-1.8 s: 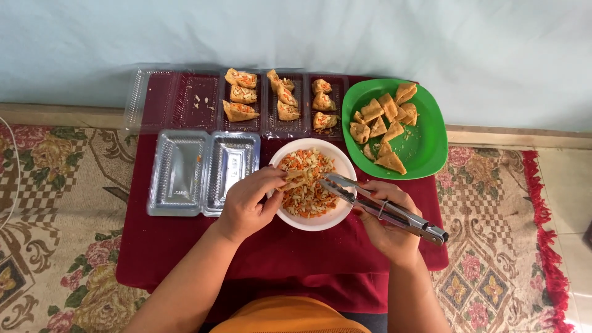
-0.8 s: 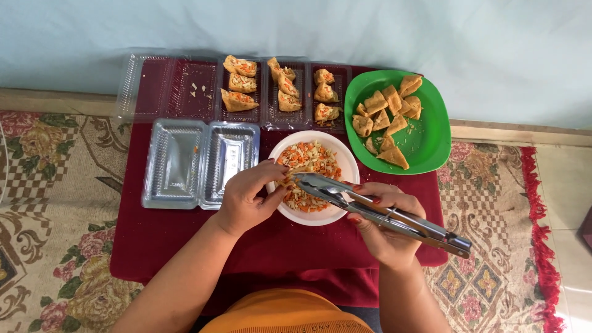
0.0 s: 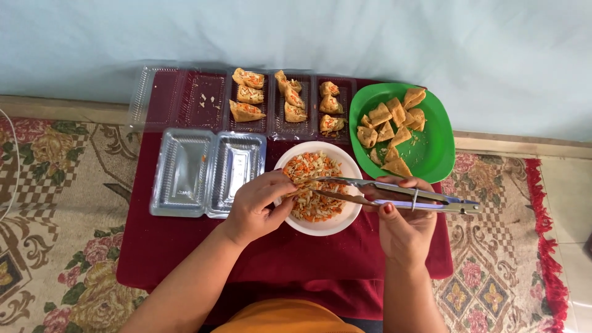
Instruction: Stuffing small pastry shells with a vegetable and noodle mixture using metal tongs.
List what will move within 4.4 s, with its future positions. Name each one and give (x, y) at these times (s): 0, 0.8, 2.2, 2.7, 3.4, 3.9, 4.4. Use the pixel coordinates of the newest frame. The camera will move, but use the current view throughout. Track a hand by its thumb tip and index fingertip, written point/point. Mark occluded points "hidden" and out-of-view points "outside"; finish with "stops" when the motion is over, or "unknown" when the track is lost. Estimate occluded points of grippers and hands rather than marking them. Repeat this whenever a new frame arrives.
metal tongs: (396, 197) (385, 237) (388, 217) (378, 212) (394, 200) (391, 202) (390, 212)
left hand: (292, 193)/(295, 187) (292, 200)/(297, 197) (291, 196)/(294, 189) (293, 197)/(293, 192) (297, 200)/(302, 198) (303, 209)/(303, 196) (299, 207)/(306, 195)
right hand: (385, 201)/(405, 186) (353, 235)/(376, 227) (342, 212)/(366, 204) (338, 210)/(360, 199) (374, 201)/(394, 187) (365, 206)/(385, 189) (355, 212)/(378, 195)

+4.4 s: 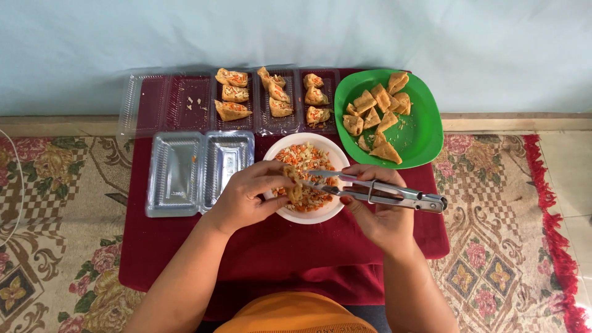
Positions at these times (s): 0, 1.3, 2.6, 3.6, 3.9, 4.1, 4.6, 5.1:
metal tongs: (376, 191) (363, 215) (364, 191) (377, 189) (366, 190) (367, 189) (371, 194) (376, 190)
fried pastry shell: (293, 186) (278, 172) (278, 168) (278, 169) (279, 168) (279, 168) (281, 169) (284, 170)
left hand: (289, 196)/(295, 182) (286, 182)/(281, 167) (285, 178)/(278, 163) (288, 184)/(278, 165) (288, 183)/(278, 164) (287, 183)/(279, 166) (288, 187)/(270, 152) (288, 188)/(271, 157)
right hand: (342, 194)/(363, 177) (323, 222)/(342, 204) (327, 191)/(348, 178) (339, 182)/(364, 175) (329, 184)/(352, 174) (329, 183)/(352, 173) (333, 184)/(353, 178) (336, 190)/(367, 176)

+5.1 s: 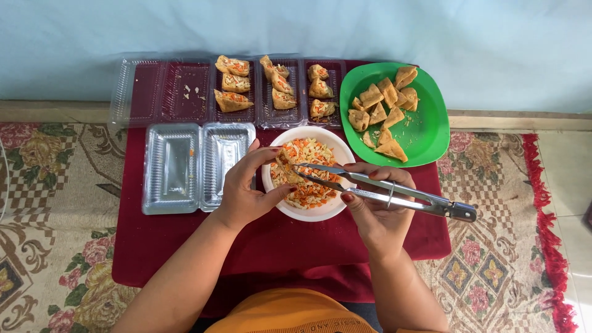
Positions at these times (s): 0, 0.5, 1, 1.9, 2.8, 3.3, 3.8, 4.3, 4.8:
metal tongs: (385, 191) (390, 192) (411, 192) (378, 198) (391, 176) (375, 180) (391, 186) (412, 191) (409, 191)
left hand: (291, 187)/(275, 154) (294, 186)/(284, 165) (293, 186)/(289, 174) (291, 186)/(287, 175) (290, 186)/(279, 160) (293, 188)/(276, 155) (295, 190)/(285, 166) (295, 193)/(284, 178) (294, 192)/(285, 178)
right hand: (343, 191)/(375, 176) (350, 190)/(385, 176) (368, 187)/(403, 177) (339, 196)/(361, 186) (355, 175)/(381, 165) (334, 185)/(363, 167) (344, 188)/(377, 174) (370, 191)/(404, 178) (368, 189)/(400, 176)

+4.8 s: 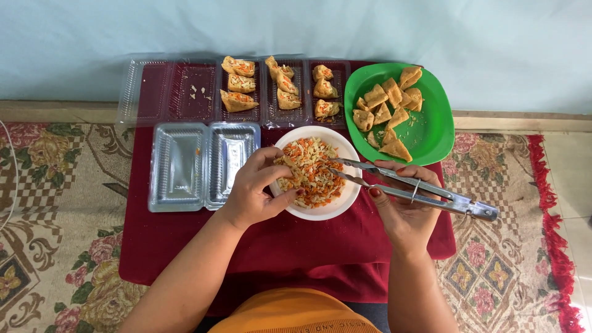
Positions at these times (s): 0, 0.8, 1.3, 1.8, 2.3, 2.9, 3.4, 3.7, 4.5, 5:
metal tongs: (413, 189) (405, 201) (411, 192) (383, 183) (400, 190) (388, 200) (389, 193) (379, 194) (387, 199) (388, 195)
left hand: (298, 189)/(289, 176) (296, 188)/(285, 164) (294, 186)/(284, 163) (292, 184)/(278, 159) (293, 186)/(280, 160) (296, 189)/(280, 160) stops
right hand: (371, 186)/(404, 174) (363, 200)/(394, 188) (381, 193)/(405, 181) (350, 180)/(372, 169) (361, 185)/(385, 177) (348, 198)/(374, 187) (351, 193)/(376, 180) (344, 190)/(365, 180) (352, 198)/(380, 189) (357, 195)/(384, 184)

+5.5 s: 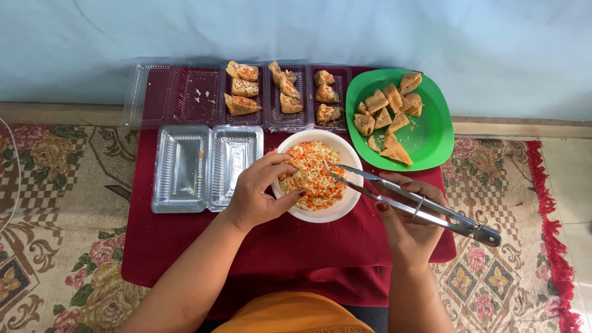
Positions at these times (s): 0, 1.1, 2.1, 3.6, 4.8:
metal tongs: (413, 203) (372, 190) (394, 204) (391, 214) (385, 220)
fried pastry shell: (293, 176) (292, 175) (268, 158) (317, 180) (314, 178)
left hand: (304, 191)/(296, 171) (297, 190)/(290, 182) (276, 177)/(270, 170) (265, 167)/(271, 166) (289, 169)/(309, 168)
right hand: (379, 200)/(408, 190) (338, 186)/(357, 176) (362, 201)/(385, 191) (359, 210)/(383, 200) (350, 217)/(372, 208)

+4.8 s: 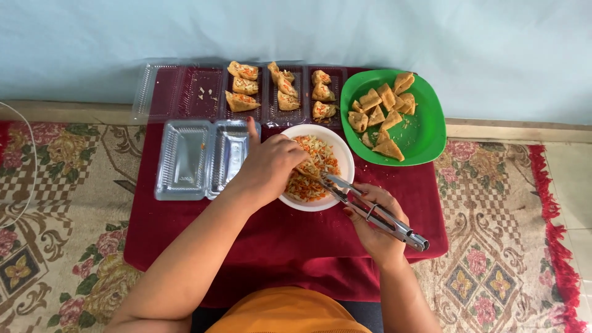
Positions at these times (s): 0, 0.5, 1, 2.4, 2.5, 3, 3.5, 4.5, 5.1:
metal tongs: (376, 211) (376, 207) (388, 199) (382, 200) (385, 199) (378, 216) (369, 211) (376, 211) (369, 207)
fried pastry shell: (308, 170) (298, 170) (293, 169) (290, 172) stops
left hand: (285, 162)/(304, 162) (284, 177)/(291, 166) (283, 179)/(282, 166) (285, 180)/(285, 171) stops
right hand: (342, 208)/(363, 199) (345, 206)/(366, 196) (364, 201)/(384, 188) (352, 201)/(377, 191) (358, 201)/(383, 189) (344, 211)/(367, 203) (333, 204)/(354, 197) (339, 208)/(361, 199) (335, 208)/(357, 195)

